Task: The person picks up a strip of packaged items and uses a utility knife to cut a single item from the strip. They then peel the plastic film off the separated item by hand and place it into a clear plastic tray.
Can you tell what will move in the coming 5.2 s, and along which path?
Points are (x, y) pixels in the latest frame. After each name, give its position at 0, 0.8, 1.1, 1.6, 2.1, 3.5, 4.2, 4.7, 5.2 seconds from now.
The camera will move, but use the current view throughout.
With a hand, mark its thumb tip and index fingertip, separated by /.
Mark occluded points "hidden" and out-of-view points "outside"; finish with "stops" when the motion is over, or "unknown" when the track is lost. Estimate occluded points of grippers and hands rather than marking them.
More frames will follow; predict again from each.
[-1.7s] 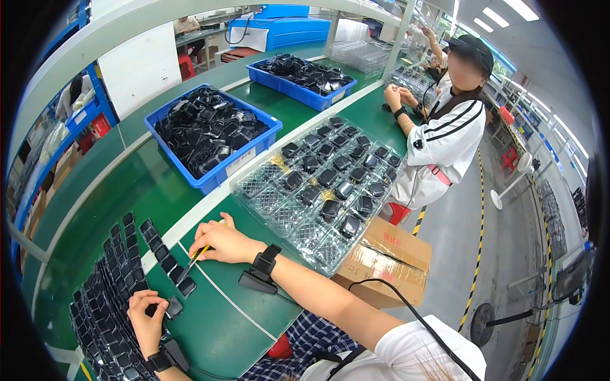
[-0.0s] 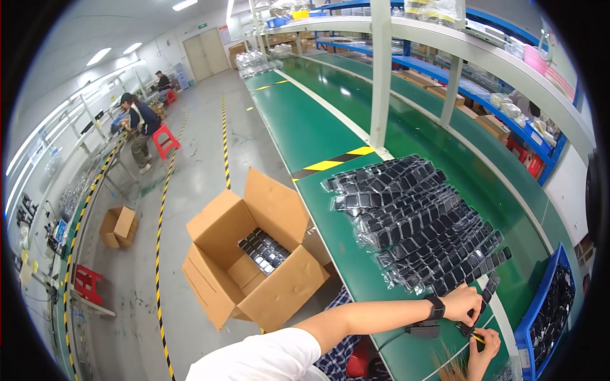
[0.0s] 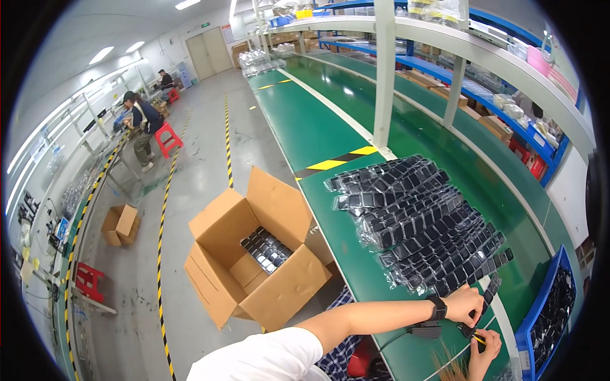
left hand: (468, 327)/(469, 323) (467, 328)/(470, 323) (466, 329)/(470, 323) (465, 331)/(470, 326) (466, 325)/(466, 321) (455, 329)/(463, 324) (469, 325)/(471, 320) stops
right hand: (477, 338)/(481, 329) (476, 334)/(479, 329) (475, 335)/(479, 330) (475, 337)/(478, 332) (463, 348)/(471, 342) (468, 337)/(474, 329) (474, 340)/(480, 332) (476, 340)/(481, 332) (478, 334)/(481, 328)

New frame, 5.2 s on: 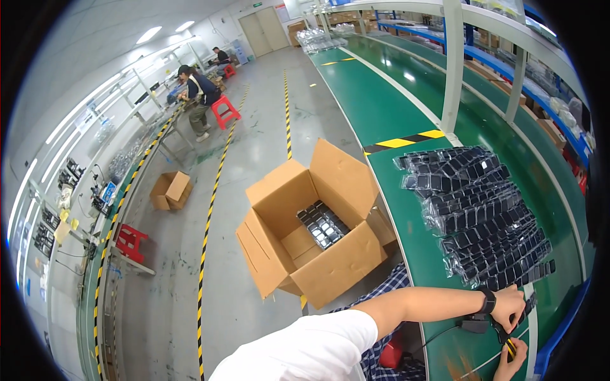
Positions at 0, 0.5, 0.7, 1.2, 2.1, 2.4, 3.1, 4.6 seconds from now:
yellow and black utility knife: (509, 347) (508, 344) (508, 344) (507, 348) (505, 347) (500, 354) (514, 371) (516, 368)
left hand: (501, 333)/(504, 329) (501, 332)/(505, 328) (501, 333)/(505, 329) (499, 336)/(504, 331) (497, 336)/(503, 331) (497, 336)/(503, 331) (503, 322)/(504, 318) (487, 329)/(506, 322)
right hand: (507, 344)/(512, 338) (508, 342)/(512, 336) (505, 345)/(512, 338) (502, 349)/(510, 343) (500, 353)/(507, 345) (503, 353)/(506, 348) (529, 354)/(531, 349) (527, 355)/(531, 346)

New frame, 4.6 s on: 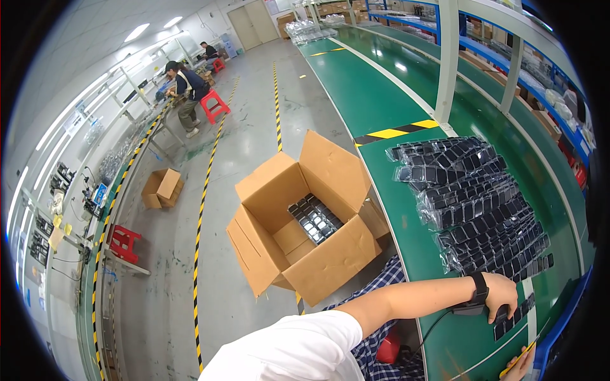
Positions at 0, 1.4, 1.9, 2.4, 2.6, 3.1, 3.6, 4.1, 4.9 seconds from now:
yellow and black utility knife: (516, 364) (516, 362) (516, 363) (513, 362) (508, 366) (517, 342) (519, 339) (520, 341) (513, 357)
right hand: (527, 351)/(531, 342) (526, 351)/(533, 341) (528, 350)/(534, 340) (525, 349)/(527, 343) (521, 351)/(525, 346) (513, 346)/(522, 338) (516, 344)/(526, 335) (516, 341)/(523, 335) (509, 362)/(518, 353)

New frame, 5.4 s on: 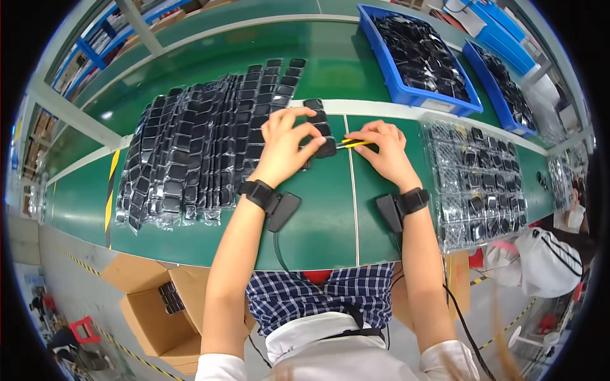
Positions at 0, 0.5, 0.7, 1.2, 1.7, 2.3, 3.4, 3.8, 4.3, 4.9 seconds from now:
yellow and black utility knife: (355, 144) (351, 148) (350, 149) (345, 148) (363, 154) (352, 145) (346, 156) (366, 154) (354, 146) (353, 152)
strip of plastic-wrapped black parts: (320, 127) (320, 135) (321, 136) (322, 137) (320, 138) (321, 135) (324, 147) (323, 147) (319, 145) (326, 156)
left hand: (321, 144)/(315, 139) (321, 153)/(317, 147) (324, 152)/(318, 148) (325, 154)/(319, 149) (318, 143)/(313, 138) (312, 171)/(317, 158) (324, 157)/(322, 149) (322, 155)/(319, 148) (299, 154)/(296, 145) (324, 180)/(326, 168)
right hand: (361, 151)/(353, 139) (357, 154)/(348, 142) (356, 156)/(348, 143) (345, 158)/(341, 147) (368, 159)/(364, 149) (356, 151)/(353, 138) (353, 159)/(344, 152) (376, 156)/(367, 146) (366, 150)/(358, 138) (364, 156)/(356, 145)

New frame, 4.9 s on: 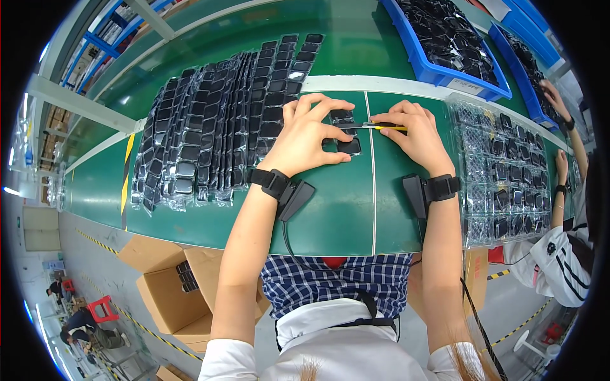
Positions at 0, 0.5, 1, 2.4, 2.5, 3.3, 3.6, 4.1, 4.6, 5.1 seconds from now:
left hand: (343, 155)/(345, 143) (343, 132)/(339, 128) (348, 131)/(344, 127) (323, 134)/(318, 128) (324, 135)/(319, 129) (352, 135)/(350, 129) (348, 130)/(344, 126) unknown

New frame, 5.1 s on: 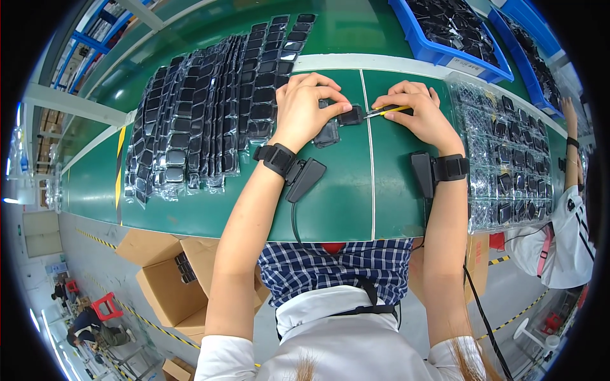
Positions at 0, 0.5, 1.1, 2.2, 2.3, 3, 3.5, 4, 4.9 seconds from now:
yellow and black utility knife: (383, 110) (387, 114) (404, 85) (396, 88) (395, 88) (395, 89) (397, 86) (398, 85) hidden
strip of plastic-wrapped black parts: (351, 115) (350, 117) (346, 105) (324, 111) (324, 111) (324, 111) hidden hidden hidden
single plastic-wrapped black part: (326, 135) (326, 135) (326, 135) (325, 137) (325, 141) (324, 143) (325, 117) (332, 114) (330, 121)
left hand: (345, 109)/(340, 103) (346, 109)/(341, 103) (349, 111)/(339, 96) (321, 153)/(325, 131) (319, 157)/(326, 134) (321, 160)/(330, 138) (320, 138)/(327, 115) (325, 128)/(330, 95) (331, 140)/(350, 113)
right hand: (388, 117)/(378, 107) (397, 119)/(387, 109) (407, 92)/(400, 78) (401, 95)/(394, 81) (400, 95)/(393, 81) (400, 95)/(392, 82) (403, 93)/(396, 80) (405, 92)/(397, 79) unknown

